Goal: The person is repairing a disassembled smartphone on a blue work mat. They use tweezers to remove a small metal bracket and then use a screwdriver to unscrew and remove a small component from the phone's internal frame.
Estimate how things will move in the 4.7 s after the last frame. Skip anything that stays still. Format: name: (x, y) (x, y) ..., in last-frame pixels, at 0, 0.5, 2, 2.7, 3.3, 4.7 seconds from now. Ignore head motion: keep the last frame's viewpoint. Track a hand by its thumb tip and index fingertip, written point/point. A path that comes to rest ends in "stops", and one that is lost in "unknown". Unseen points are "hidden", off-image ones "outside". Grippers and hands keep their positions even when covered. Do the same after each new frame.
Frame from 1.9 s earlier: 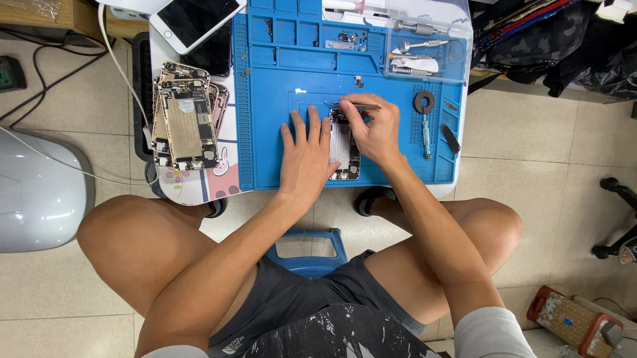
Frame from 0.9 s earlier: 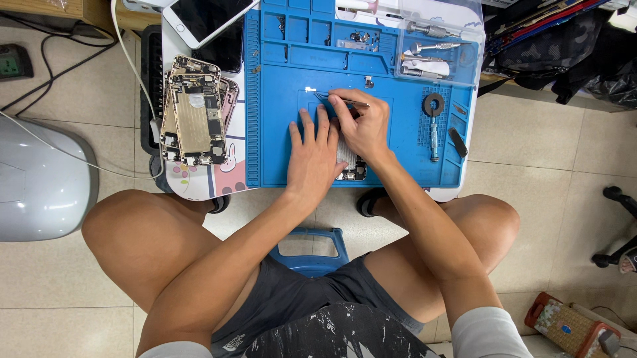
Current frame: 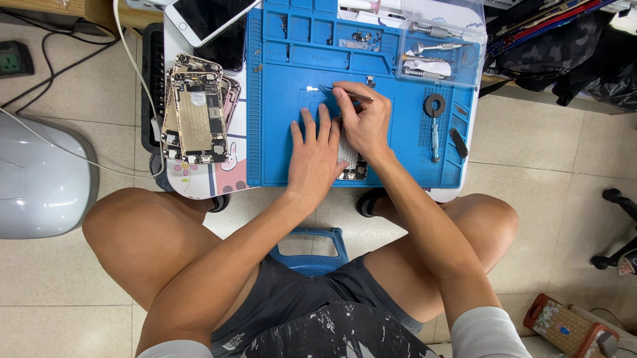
metal tweezers: (347, 93) (346, 95) (345, 102) (346, 102) (339, 110) (343, 102)
right hand: (338, 86)/(333, 83) (336, 89)/(330, 87) (333, 97)/(327, 99) (334, 96)/(327, 98) (326, 103)/(321, 103) (333, 97)/(327, 97)

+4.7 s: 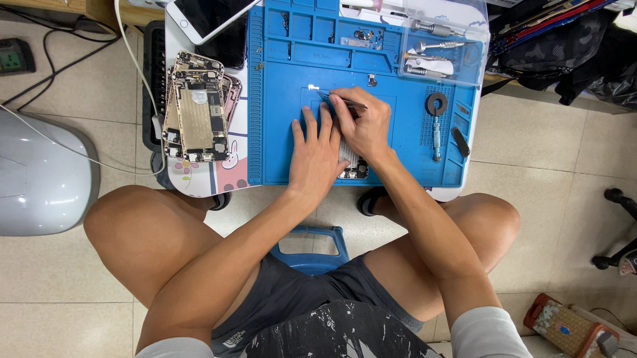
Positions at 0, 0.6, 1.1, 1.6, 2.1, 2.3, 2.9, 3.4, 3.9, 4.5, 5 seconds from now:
metal tweezers: (344, 100) (347, 101) (346, 101) (345, 101) (377, 92) (404, 96) (397, 124) stops
blue precision screwdriver: (437, 134) (437, 134) (437, 134) (437, 134) (437, 134) (437, 134) (437, 134) (437, 134) (439, 128) (459, 116) (424, 97)
left hand: (347, 165)/(334, 121) (348, 164)/(333, 122) (349, 164)/(334, 122) (348, 164)/(334, 122) (348, 164)/(337, 120) (349, 163)/(337, 118) (347, 165)/(344, 114) (347, 165)/(347, 116) (347, 166)/(347, 116) stops
right hand: (334, 95)/(328, 95) (336, 94)/(331, 95) (335, 94)/(331, 96) (333, 95)/(329, 96) (357, 87)/(352, 87) (393, 86)/(387, 77) (394, 135)/(388, 117) (392, 136)/(390, 119) (435, 137)/(444, 136) (447, 121)/(451, 115) (414, 88)/(414, 90)

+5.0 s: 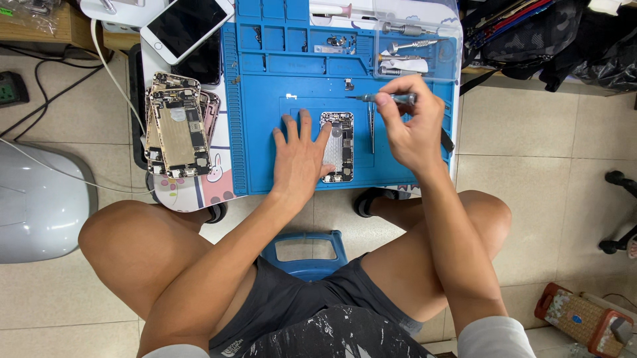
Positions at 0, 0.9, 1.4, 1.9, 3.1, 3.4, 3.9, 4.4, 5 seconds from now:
blue precision screwdriver: (386, 98) (344, 113) (342, 113) (338, 113) stops
right hand: (382, 90)/(382, 92) (339, 108)/(344, 107) (338, 109)/(343, 107) (339, 99)/(345, 103) (339, 104)/(335, 98) (335, 105)/(331, 100) (332, 104)/(335, 101) stops

